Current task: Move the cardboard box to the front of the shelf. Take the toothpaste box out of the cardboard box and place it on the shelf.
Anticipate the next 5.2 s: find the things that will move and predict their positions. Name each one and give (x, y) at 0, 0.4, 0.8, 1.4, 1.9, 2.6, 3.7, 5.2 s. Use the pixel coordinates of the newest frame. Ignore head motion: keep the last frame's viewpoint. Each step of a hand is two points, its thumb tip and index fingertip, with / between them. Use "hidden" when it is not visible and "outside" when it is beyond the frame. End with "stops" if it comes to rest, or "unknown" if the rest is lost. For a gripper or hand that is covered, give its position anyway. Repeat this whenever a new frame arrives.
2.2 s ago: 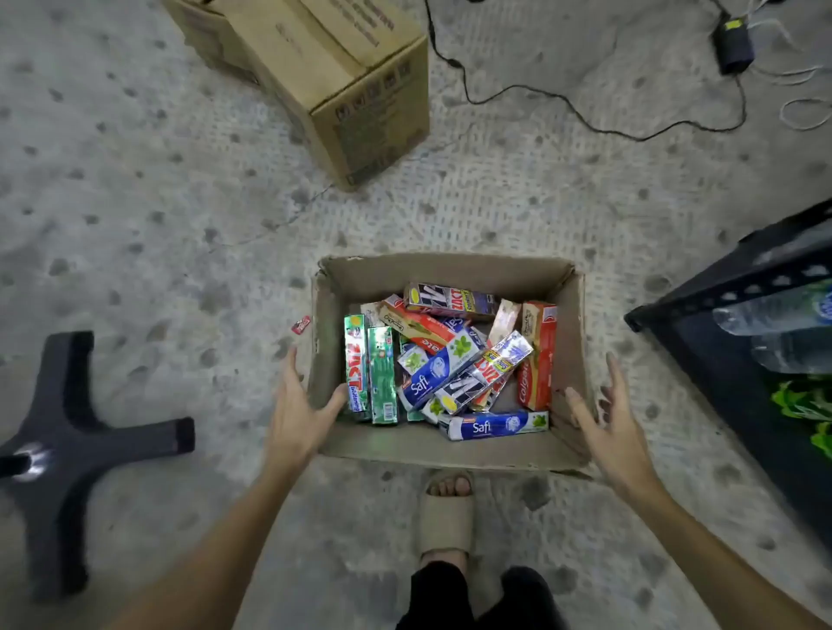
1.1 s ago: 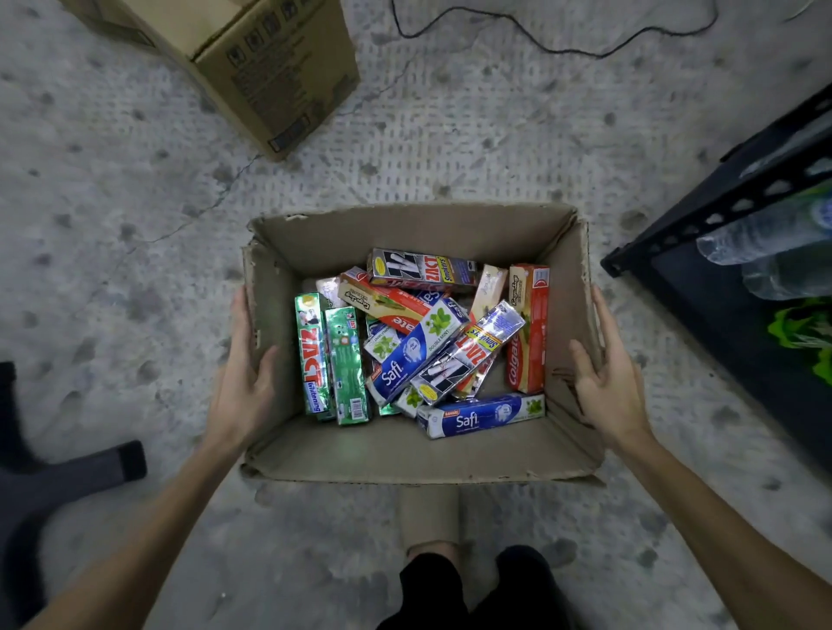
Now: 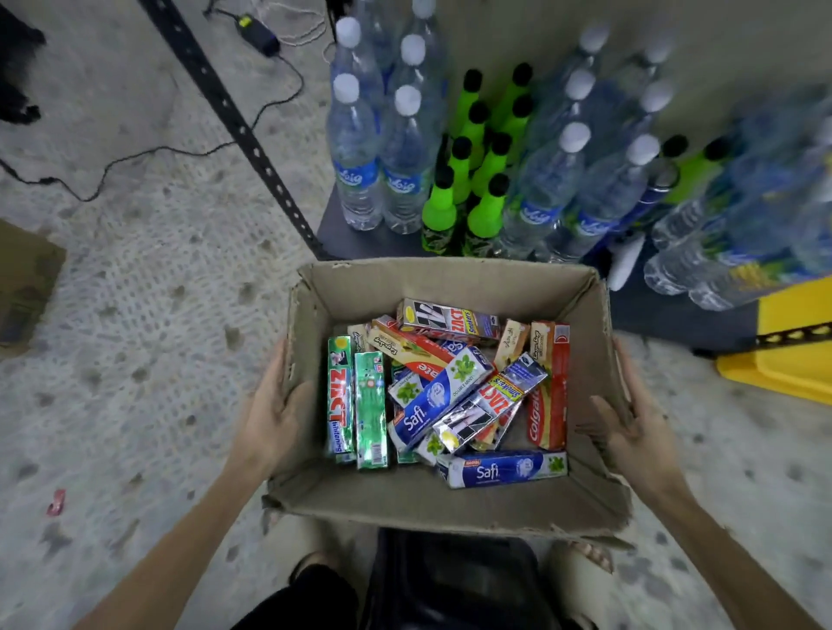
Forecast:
open cardboard box: (449, 396) (503, 386) (516, 381) (521, 388) (510, 380) stops
blue Safi toothpaste box: (441, 396) (502, 389) (517, 382) (518, 396) (511, 392) (512, 387) (506, 314) outside
silver Zact toothpaste box: (491, 403) (547, 400) (557, 394) (558, 406) (552, 404) (546, 398) (618, 354) outside
green Zact toothpaste box: (341, 395) (454, 373) (484, 369) (485, 424) (478, 422) (505, 410) stops
red and cream Colgate toothpaste box: (410, 351) (489, 343) (508, 339) (509, 362) (501, 358) (517, 363) stops
green Zact toothpaste box: (370, 409) (429, 389) (444, 378) (444, 382) (440, 379) stops
red and cream Colgate toothpaste box: (510, 351) (572, 355) (583, 353) (584, 366) (575, 362) (547, 386) stops
silver Zact toothpaste box: (450, 321) (513, 321) (527, 319) (527, 325) (520, 322) (516, 318) stops
left hand: (310, 382)/(286, 333) (387, 354)/(374, 308) (409, 345)/(400, 302) (423, 365)/(406, 319) (417, 355)/(399, 310) (512, 379)/(498, 343) (531, 310)/(536, 241) outside
right hand: (596, 403)/(618, 342) (642, 412)/(676, 364) (636, 406)/(676, 366) (612, 407)/(676, 373) (611, 400)/(661, 367) (568, 392)/(601, 355) (644, 377)/(660, 324) outside

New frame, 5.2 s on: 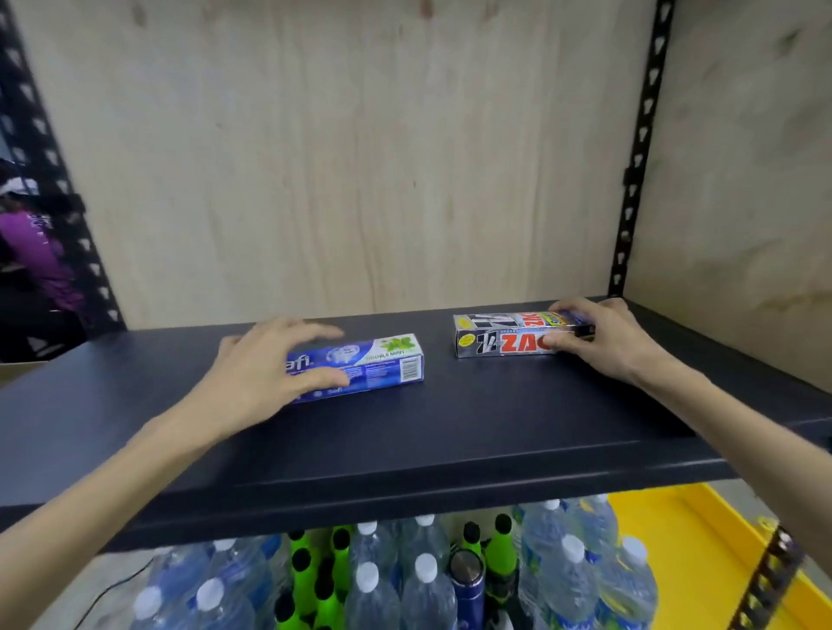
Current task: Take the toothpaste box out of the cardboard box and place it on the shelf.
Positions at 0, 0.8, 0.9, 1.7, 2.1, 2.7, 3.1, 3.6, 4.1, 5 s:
blue Safi toothpaste box: (348, 368) (400, 306) (402, 306) (405, 300) stops
silver Zact toothpaste box: (520, 334) (515, 301) (515, 301) (518, 294) stops
green Zact toothpaste box: outside outside outside outside outside outside outside outside outside (352, 356)
red and cream Colgate toothpaste box: outside outside outside outside outside outside outside outside outside (516, 353)
left hand: (350, 375)/(343, 332) (414, 301)/(411, 292) (413, 301)/(411, 292) (411, 483)/(380, 427) outside outside outside outside outside (327, 340)/(339, 320)
right hand: (544, 341)/(549, 311) (533, 304)/(562, 269) (532, 303)/(565, 266) (457, 501)/(487, 421) outside outside outside outside outside (565, 355)/(554, 330)

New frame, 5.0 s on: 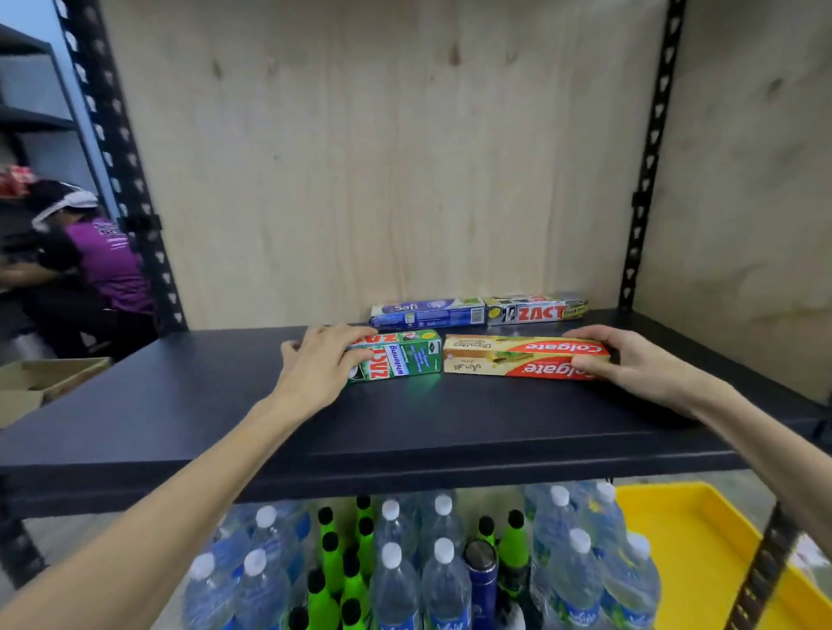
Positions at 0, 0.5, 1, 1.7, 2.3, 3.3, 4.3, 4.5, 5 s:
green Zact toothpaste box: (387, 356) (426, 326) (431, 324) (419, 321) stops
red and cream Colgate toothpaste box: (526, 357) (536, 321) stops
green Zact toothpaste box: outside outside outside outside outside outside outside (276, 546) (341, 415)
red and cream Colgate toothpaste box: outside outside outside outside outside outside outside (540, 561) (547, 409)
left hand: (364, 343)/(373, 326) (413, 317)/(404, 295) (421, 321)/(406, 288) (434, 514)/(390, 441) outside outside outside/(266, 629) (254, 601)/(254, 521) (319, 415)/(329, 378)
right hand: (570, 360)/(561, 339) (570, 325)/(570, 288) (553, 323)/(578, 284) (491, 496)/(529, 425) outside outside outside outside/(586, 557) (591, 412)/(574, 378)

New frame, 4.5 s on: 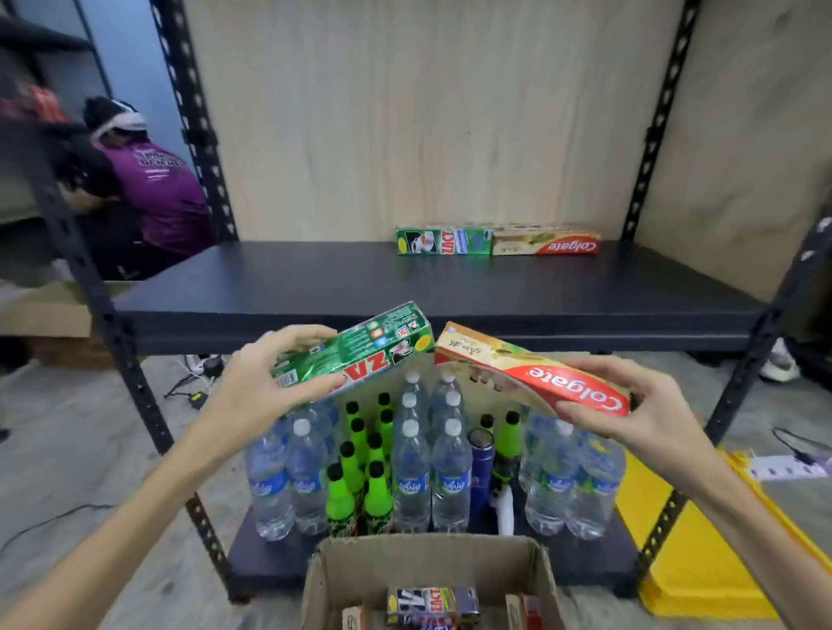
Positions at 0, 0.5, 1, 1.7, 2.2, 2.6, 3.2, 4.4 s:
green Zact toothpaste box: (354, 352) (390, 286) (440, 254) (445, 252) (438, 248) stops
red and cream Colgate toothpaste box: (533, 373) (548, 285) (546, 255) (544, 250) stops
silver Zact toothpaste box: (433, 604) (433, 604) (433, 604) (433, 604) (433, 604) (433, 604) (433, 604) (410, 606)
left hand: (339, 385)/(336, 341) (375, 283)/(380, 262) (429, 253)/(425, 230) (438, 253)/(430, 217) (469, 306)/(456, 260) (433, 532)/(409, 484) outside outside
right hand: (567, 418)/(565, 373) (581, 286)/(571, 265) (575, 250)/(569, 231) (560, 255)/(577, 212) (525, 327)/(544, 275) (485, 541)/(509, 496) outside/(480, 606) (427, 618)/(446, 591)

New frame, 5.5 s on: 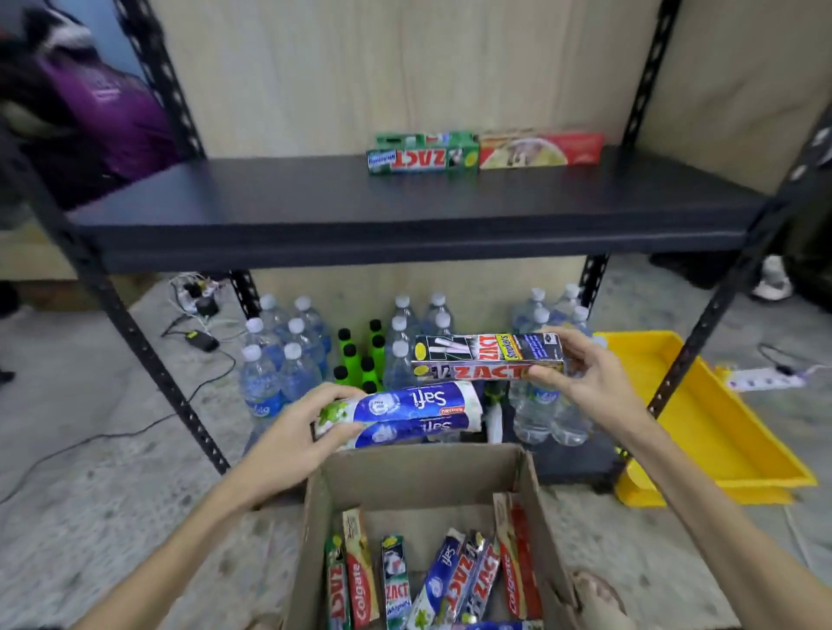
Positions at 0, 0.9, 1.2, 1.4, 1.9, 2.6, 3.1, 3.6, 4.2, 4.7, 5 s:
blue Safi toothpaste box: (400, 414) (413, 187) (426, 181) (425, 175) stops
silver Zact toothpaste box: (489, 356) (563, 177) (554, 175) (547, 171) (545, 170) stops
red and cream Colgate toothpaste box: (360, 569) (360, 569) (360, 569) (360, 569) (360, 569) (360, 569) (360, 569) (360, 569) (358, 577) (383, 527) (387, 472)
blue Safi toothpaste box: (437, 579) (437, 579) (437, 579) (437, 579) (437, 579) (437, 579) (437, 579) (437, 579) (432, 589) (424, 547) (450, 492)
left hand: (358, 421)/(366, 399) (380, 177)/(383, 170) (394, 174)/(391, 157) (394, 170)/(381, 148) (402, 170)/(386, 141) (399, 202)/(368, 164) (395, 446)/(365, 414) (375, 567)/(350, 555) (376, 524)/(341, 510) (394, 510)/(377, 481) (399, 481)/(389, 439)
right hand: (532, 375)/(538, 341) (605, 180)/(612, 160) (586, 176)/(599, 154) (577, 171)/(596, 144) (573, 169)/(587, 130) (539, 197)/(558, 163) (449, 436)/(469, 398) (444, 581)/(440, 526) (443, 589)/(425, 543) (435, 549)/(434, 521) (460, 501)/(461, 472)

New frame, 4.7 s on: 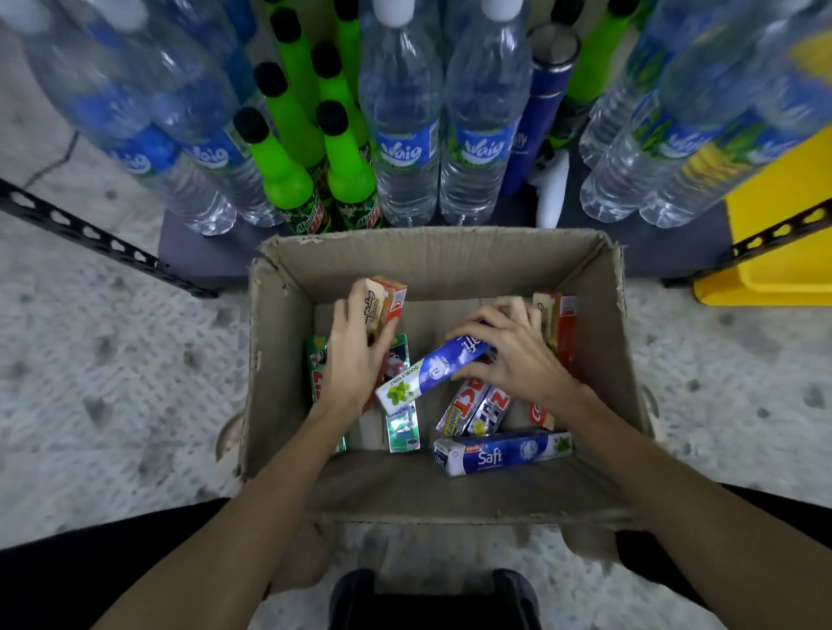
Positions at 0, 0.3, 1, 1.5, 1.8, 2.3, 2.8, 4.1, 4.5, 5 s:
red and cream Colgate toothpaste box: (378, 331) (377, 274) hidden hidden hidden hidden hidden hidden hidden hidden
blue Safi toothpaste box: (435, 372) (494, 335) hidden hidden hidden hidden hidden hidden hidden hidden
green Zact toothpaste box: (400, 403) (400, 403) hidden hidden hidden hidden hidden (400, 394) (397, 392) (403, 365)
left hand: (392, 320)/(364, 280) (397, 301)/(377, 225) unknown
right hand: (451, 373)/(449, 333) (508, 345)/(513, 290) unknown

